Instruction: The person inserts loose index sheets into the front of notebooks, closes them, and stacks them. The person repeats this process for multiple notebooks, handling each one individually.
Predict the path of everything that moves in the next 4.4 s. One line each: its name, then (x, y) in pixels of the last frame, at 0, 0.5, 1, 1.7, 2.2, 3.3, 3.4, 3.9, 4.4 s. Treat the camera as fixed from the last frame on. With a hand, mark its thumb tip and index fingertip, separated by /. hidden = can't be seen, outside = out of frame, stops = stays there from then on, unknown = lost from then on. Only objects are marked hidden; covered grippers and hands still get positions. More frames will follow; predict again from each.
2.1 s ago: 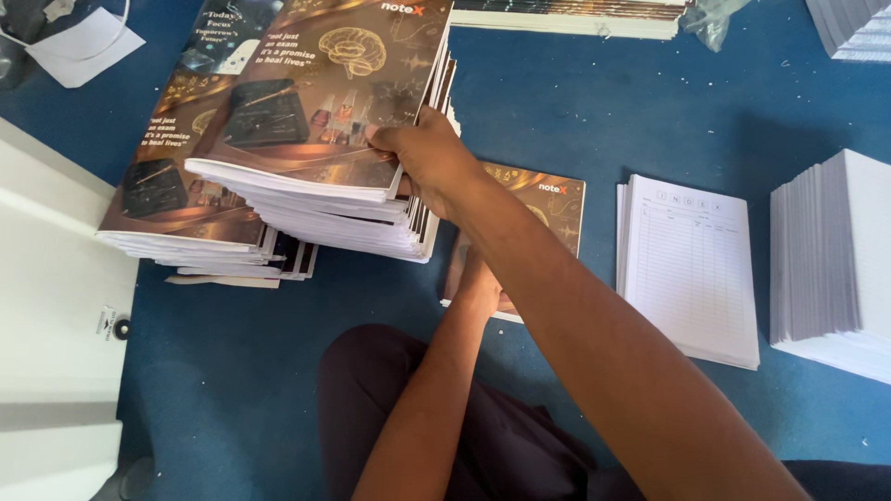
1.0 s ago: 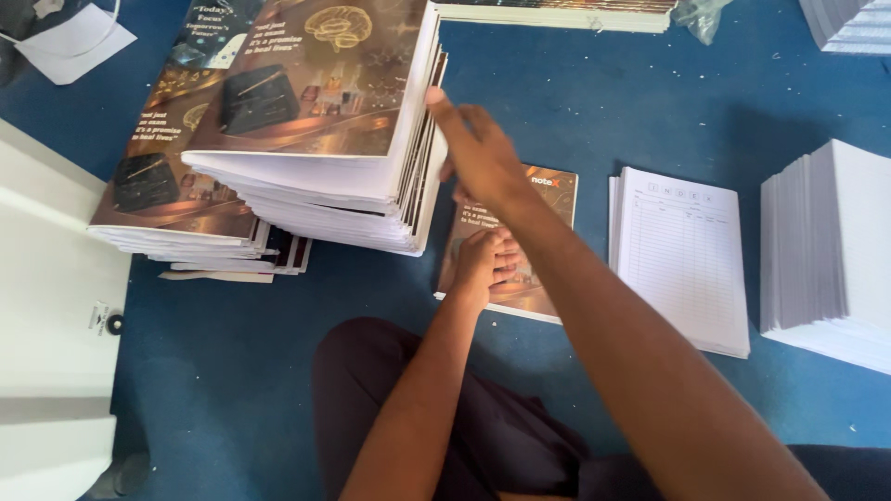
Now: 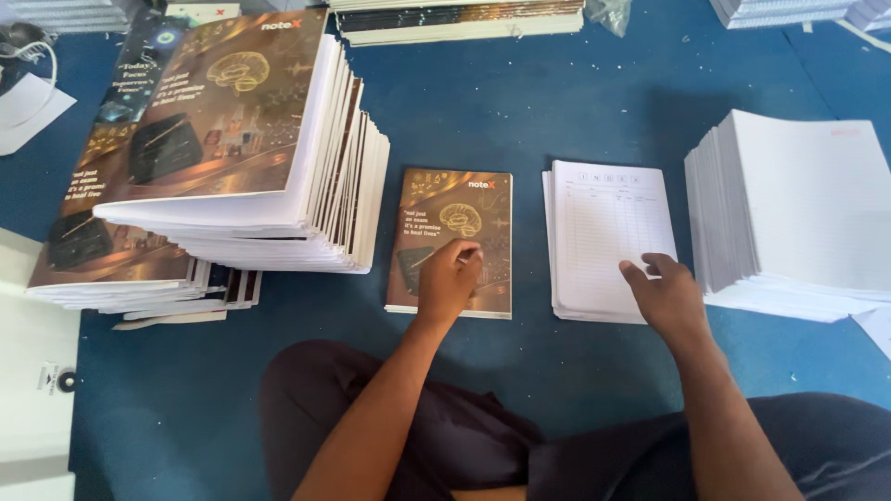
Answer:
folded white index sheet: (614, 237) (614, 237) (616, 238) (598, 221) (547, 228) (554, 239) (554, 239) (562, 244) (590, 240)
left hand: (479, 255)/(477, 246) (536, 321)/(554, 291) (540, 346)/(563, 303) (536, 290)/(534, 261) (519, 266)/(489, 244) (442, 252)/(453, 256) (455, 264)/(453, 259) (453, 263)/(430, 241) (464, 263)/(455, 246)
right hand: (626, 267)/(651, 261) (613, 303)/(651, 303) (613, 302)/(663, 306) (588, 279)/(605, 250) (536, 297)/(537, 258) (561, 299)/(574, 278) (562, 299)/(574, 280) (575, 282)/(585, 281) (679, 228)/(698, 232)

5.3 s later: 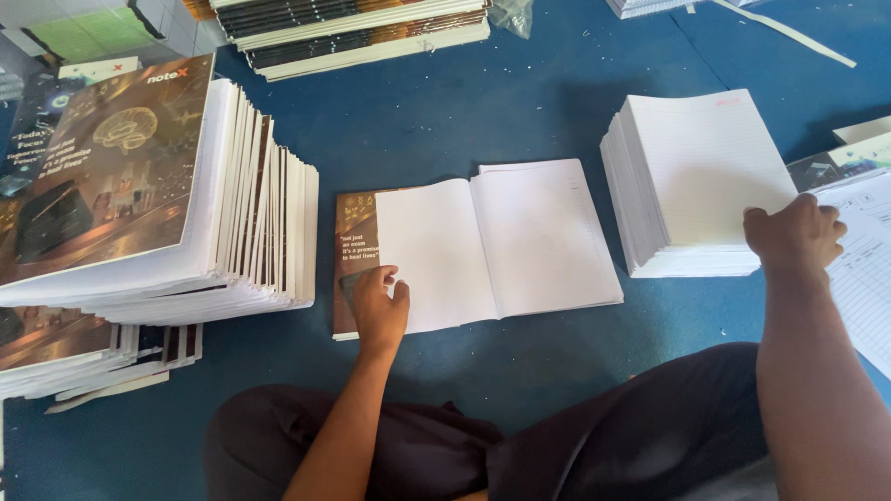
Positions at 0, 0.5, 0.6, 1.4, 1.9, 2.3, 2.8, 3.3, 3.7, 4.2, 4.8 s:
folded white index sheet: (483, 248) (483, 248) (483, 248) (483, 248) (483, 248) (483, 248) (483, 248) (483, 248) (483, 248) (455, 255) (466, 256)
bundle of ruled pages: (707, 167) (707, 168) (703, 168) (648, 145) (565, 167) (504, 177) (490, 180) (512, 209) (518, 215) (549, 210) (549, 221)
left hand: (402, 283)/(394, 270) (404, 282)/(397, 270) (405, 281)/(397, 270) (410, 280)/(404, 267) (498, 232)/(498, 228) (536, 173)/(509, 183) (485, 194)/(494, 206) (474, 203)/(493, 202) (455, 216)/(472, 217) (418, 272)/(390, 259) (416, 310)/(363, 276)
right hand: (752, 216)/(800, 211) (745, 222)/(803, 219) (744, 213)/(777, 220) (705, 173)/(707, 161) (614, 195)/(621, 177) (561, 235)/(560, 204) (523, 254)/(535, 235) (559, 203)/(563, 222) (555, 223)/(556, 215) (579, 215)/(589, 195) (581, 224)/(591, 208)

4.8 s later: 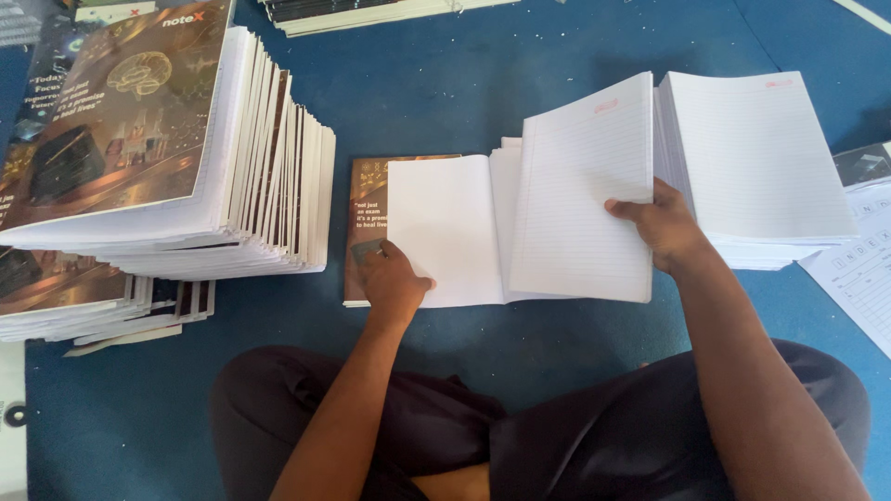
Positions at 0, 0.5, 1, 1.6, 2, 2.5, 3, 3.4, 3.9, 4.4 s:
folded white index sheet: (490, 230) (485, 230) (492, 207) (527, 207) (510, 221) (517, 221) (511, 222) stops
bundle of ruled pages: (585, 195) (571, 203) (559, 212) (600, 161) (586, 161) hidden hidden hidden hidden hidden
left hand: (432, 283)/(381, 246) (416, 240)/(414, 231) (484, 249)/(494, 234) (472, 244)/(452, 217) (455, 235)/(440, 211) (461, 235)/(455, 210) (461, 234)/(453, 208) (461, 232)/(452, 207) (461, 234)/(452, 208) (459, 235)/(470, 234)
right hand: (611, 205)/(622, 189) (595, 210)/(604, 195) (582, 219)/(592, 202) (583, 207)/(582, 194) (562, 219)/(566, 203) (557, 225)/(562, 205) (556, 229)/(564, 206) (555, 229)/(562, 206) (552, 232)/(559, 207) (550, 228)/(555, 213)

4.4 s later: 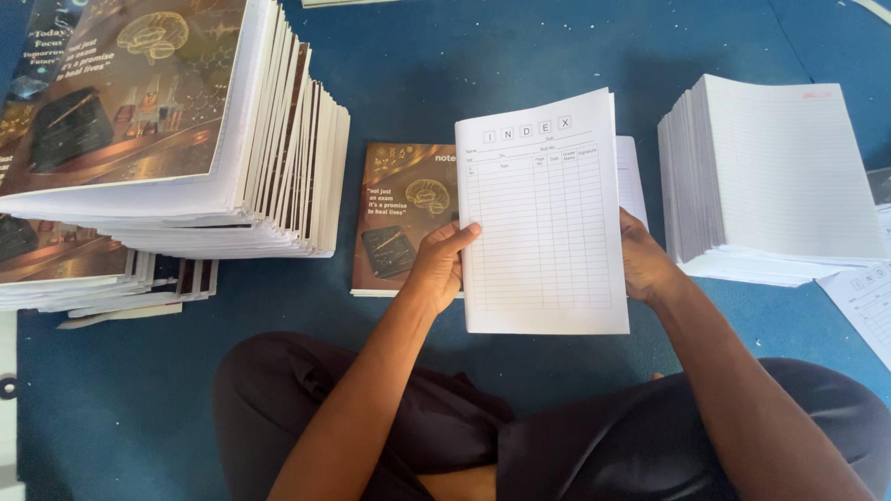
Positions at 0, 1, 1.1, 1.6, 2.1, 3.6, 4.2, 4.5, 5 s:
folded white index sheet: (540, 216) (528, 208) (523, 209) (517, 215) (515, 212) (581, 189) (580, 195) (544, 206) (505, 229)
brown noteX notebook cover: (414, 216) (414, 216) (414, 216) (414, 216) (414, 216) (416, 220) (410, 214) (400, 207) (391, 206)
left hand: (476, 226)/(487, 226) (477, 221)/(487, 213) (472, 221)/(482, 213) (464, 225)/(475, 215) (465, 224)/(473, 218) (444, 278)/(441, 273) (433, 241)/(427, 242) (430, 233)/(416, 236) (459, 240)/(443, 242)
right hand: (572, 224)/(575, 208) (563, 210)/(552, 211) (611, 189)/(560, 198) (640, 174)/(568, 207) (547, 237)/(557, 206) (608, 211)/(614, 186) (606, 216)/(611, 192) (568, 225)/(575, 202) (515, 243)/(519, 226)

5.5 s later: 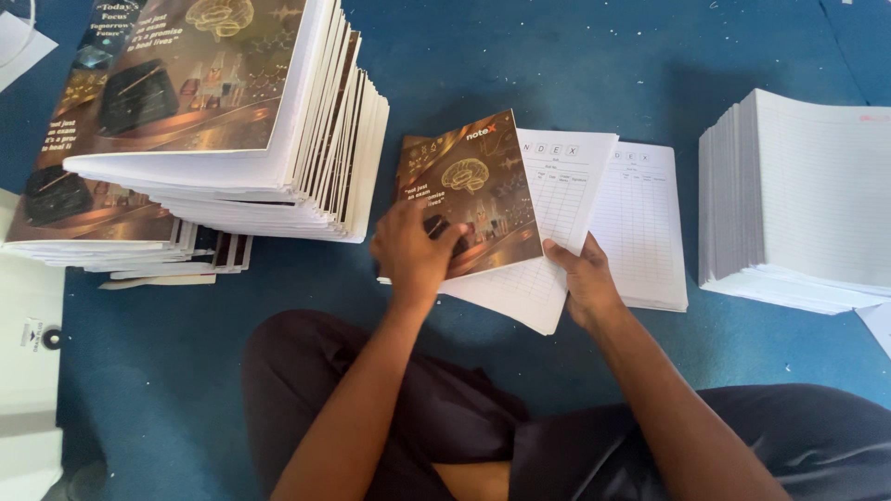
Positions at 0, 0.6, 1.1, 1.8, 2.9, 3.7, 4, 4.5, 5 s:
folded white index sheet: (550, 223) (572, 209) (594, 201) hidden hidden hidden hidden hidden hidden
brown noteX notebook cover: (468, 198) (488, 204) (509, 214) (516, 216) (522, 214) (522, 215) (518, 207) (501, 205) (517, 163)
left hand: (459, 228)/(427, 205) (425, 210)/(411, 192) (439, 214)/(430, 187) (444, 217)/(438, 190) (457, 223)/(458, 202) (460, 223)/(468, 213) (454, 217)/(461, 206) (443, 213)/(450, 200) (404, 184)/(424, 188)
right hand: (546, 245)/(552, 222) (550, 242)/(552, 218) (555, 248)/(559, 212) (549, 255)/(555, 217) (555, 251)/(555, 229) (566, 244)/(566, 221) (569, 242)/(574, 211) (546, 253)/(545, 233) (570, 220)/(566, 194)

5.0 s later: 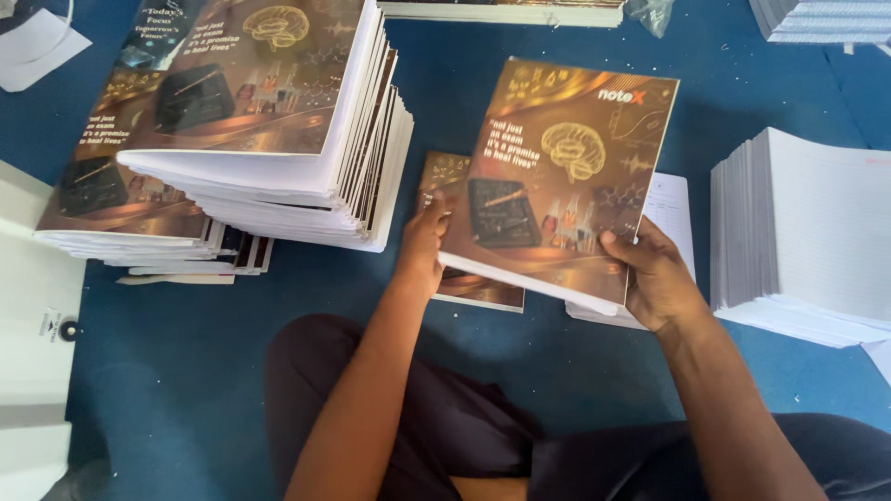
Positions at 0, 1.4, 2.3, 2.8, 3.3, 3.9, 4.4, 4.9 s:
brown noteX notebook cover: (560, 181) (264, 26) (261, 70) (259, 78) (251, 50) stops
left hand: (438, 195)/(453, 198) (454, 202)/(470, 208) (456, 203)/(469, 202) (462, 209)/(472, 210) (469, 222)/(481, 229) (558, 300)/(565, 276) (553, 333)/(578, 295) (557, 338)/(576, 298)
right hand: (607, 239)/(602, 214) (342, 40)/(337, 20) (313, 99)/(333, 102) (310, 113)/(348, 114) (441, 105)/(485, 85) (608, 257)/(635, 237) (638, 309)/(695, 309) (636, 308)/(682, 319)

